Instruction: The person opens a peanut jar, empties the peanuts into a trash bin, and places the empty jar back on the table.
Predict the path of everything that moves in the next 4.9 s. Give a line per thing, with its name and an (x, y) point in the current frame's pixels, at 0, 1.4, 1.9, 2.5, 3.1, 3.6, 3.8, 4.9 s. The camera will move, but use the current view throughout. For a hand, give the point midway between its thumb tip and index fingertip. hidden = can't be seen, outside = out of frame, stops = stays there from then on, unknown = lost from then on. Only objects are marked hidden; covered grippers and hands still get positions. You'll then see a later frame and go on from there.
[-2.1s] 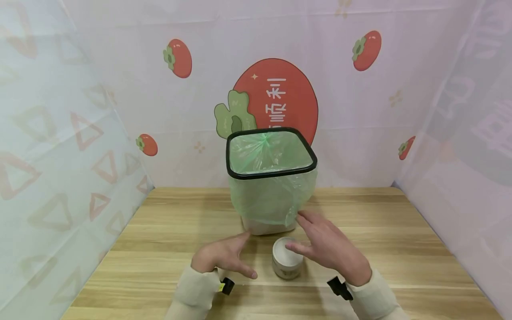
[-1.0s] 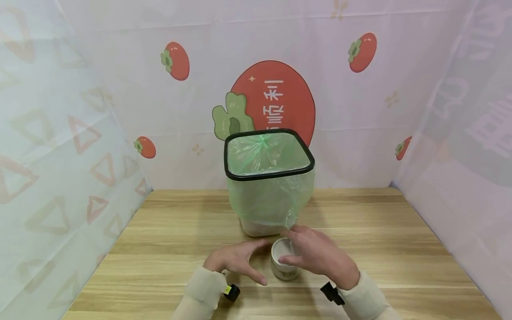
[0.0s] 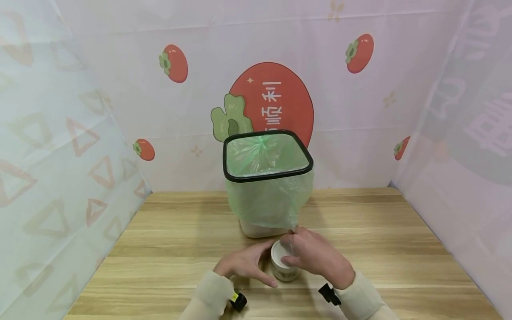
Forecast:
small peanut jar: (285, 267) (284, 264) (282, 261) (279, 255) (279, 254) (279, 254) stops
round white jar lid: (286, 254) (285, 255) (284, 251) (281, 246) stops
left hand: (278, 260) (289, 260) (288, 258) (286, 253) (286, 252) stops
right hand: (280, 257) (277, 252) (274, 246) (272, 240) (272, 239) (273, 240) (274, 240) (275, 236)

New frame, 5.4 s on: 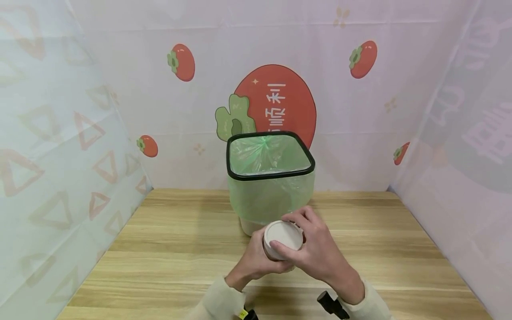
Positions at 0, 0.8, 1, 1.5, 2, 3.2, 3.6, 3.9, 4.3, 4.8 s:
round white jar lid: (283, 239) (286, 236) (286, 237) (286, 238) (287, 240) (287, 243) (289, 249) stops
left hand: (289, 247) (290, 245) (294, 249) (291, 249) (292, 250) (294, 256) stops
right hand: (273, 236) (273, 237) (273, 239) (273, 240) (273, 242) (272, 247) (273, 253) stops

